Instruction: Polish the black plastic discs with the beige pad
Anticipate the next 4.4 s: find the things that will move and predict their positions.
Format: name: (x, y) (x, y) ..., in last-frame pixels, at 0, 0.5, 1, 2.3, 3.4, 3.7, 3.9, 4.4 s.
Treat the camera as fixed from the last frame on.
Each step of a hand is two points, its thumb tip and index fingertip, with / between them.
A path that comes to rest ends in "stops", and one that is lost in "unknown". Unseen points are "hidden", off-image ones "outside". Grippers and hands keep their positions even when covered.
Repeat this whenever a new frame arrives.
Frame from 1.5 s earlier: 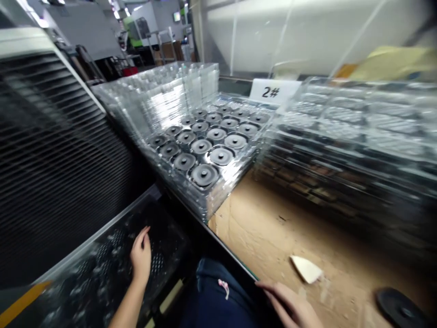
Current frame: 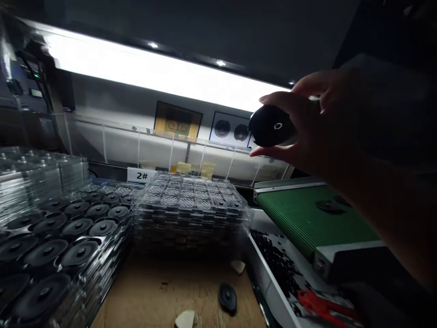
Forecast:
beige wedge pad: (185, 319) (185, 319) (185, 319) (175, 280) (177, 292) (177, 296) (200, 319) (204, 313)
black plastic disc: (274, 126) (224, 262) outside (178, 308) outside outside (181, 310) (179, 307)
right hand: (249, 150)/(265, 96) outside outside (185, 295)/(176, 289) (199, 292)/(184, 307) (193, 288)/(180, 297) (201, 307)/(194, 300) (203, 314)/(198, 308)

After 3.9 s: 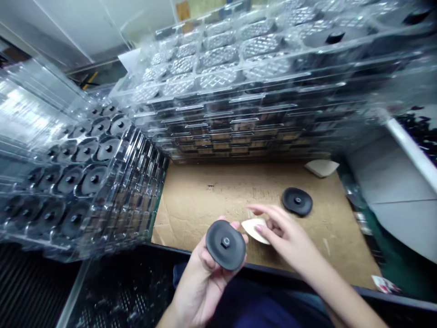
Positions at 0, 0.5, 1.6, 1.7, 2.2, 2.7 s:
beige wedge pad: (256, 230) (262, 228) (268, 267) (247, 297) (248, 267) (246, 250)
black plastic disc: (226, 244) (223, 235) (237, 261) (233, 259) (229, 251) (221, 242)
left hand: (207, 249)/(220, 222) (214, 238)/(218, 218) (242, 283)/(226, 228) (238, 275)/(223, 227) (233, 258)/(218, 222) (220, 249)/(209, 214)
right hand: (257, 219)/(246, 209) (260, 229)/(252, 218) (278, 281)/(257, 260) (271, 288)/(247, 269) (261, 274)/(241, 260) (250, 242)/(242, 238)

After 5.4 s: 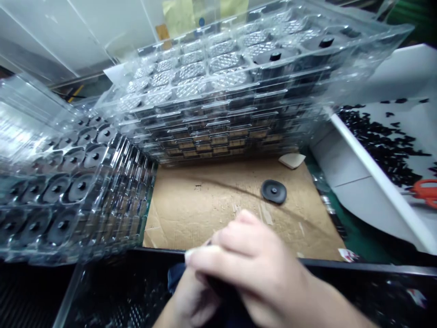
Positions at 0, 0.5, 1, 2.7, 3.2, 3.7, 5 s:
beige wedge pad: (190, 256) (232, 228) (187, 234) (195, 273) (243, 209) (253, 242) hidden
black plastic disc: hidden (193, 240) hidden hidden (218, 248) (217, 241) (204, 276)
right hand: (228, 264)/(203, 269) (233, 225)/(222, 221) (213, 239)/(193, 237) (221, 271)/(194, 273) (244, 210)/(233, 205) (254, 242)/(243, 234) (217, 258)/(193, 256)

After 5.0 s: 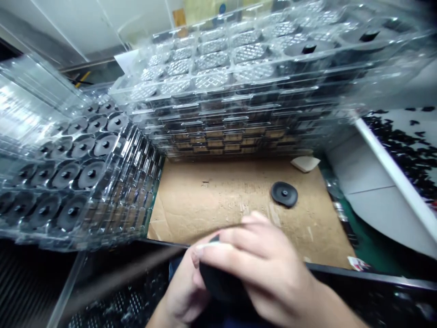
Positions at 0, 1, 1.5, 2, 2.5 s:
beige wedge pad: hidden (208, 257) (247, 248) (232, 221) (226, 208)
black plastic disc: (221, 276) (214, 238) (222, 245) (220, 284) (204, 254)
left hand: (208, 280)/(226, 239) (205, 240)/(209, 218) (209, 264)/(217, 220) (231, 263)/(239, 249) (181, 243)/(214, 230)
right hand: (239, 260)/(212, 255) (219, 256)/(201, 247) (255, 253)/(236, 241) (222, 252)/(202, 256) (236, 216)/(228, 210)

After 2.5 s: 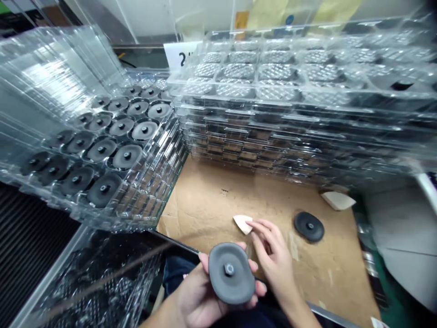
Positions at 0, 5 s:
right hand: (254, 235)/(245, 226) outside

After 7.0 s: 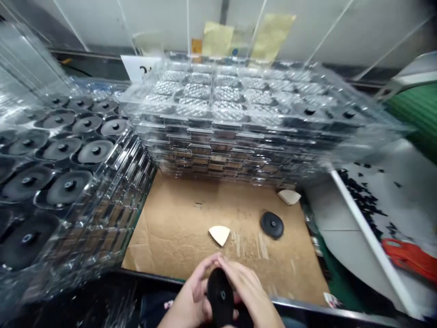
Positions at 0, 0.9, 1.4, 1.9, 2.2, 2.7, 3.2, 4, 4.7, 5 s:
beige wedge pad: (219, 235) (210, 242) (197, 256) (193, 264) (187, 242) (221, 257) (217, 293) outside (258, 267) (250, 273)
black plastic disc: (221, 295) (185, 242) (186, 243) (186, 243) (183, 245) (185, 244) (210, 268) (267, 321) (261, 320) (244, 292)
left hand: (207, 311)/(218, 257) (182, 250)/(177, 235) (188, 252)/(178, 236) (187, 252)/(178, 236) (187, 251)/(177, 235) (180, 249)/(177, 232) (212, 269)/(202, 242) outside/(243, 273) outside/(243, 271) (225, 297)/(229, 257)
right hand: (222, 327)/(223, 261) (208, 240)/(204, 238) (196, 244)/(189, 247) (197, 245)/(189, 248) (196, 232)/(189, 231) (219, 251)/(214, 253) (210, 277)/(195, 281) outside (261, 261)/(250, 246) (252, 282)/(245, 261)

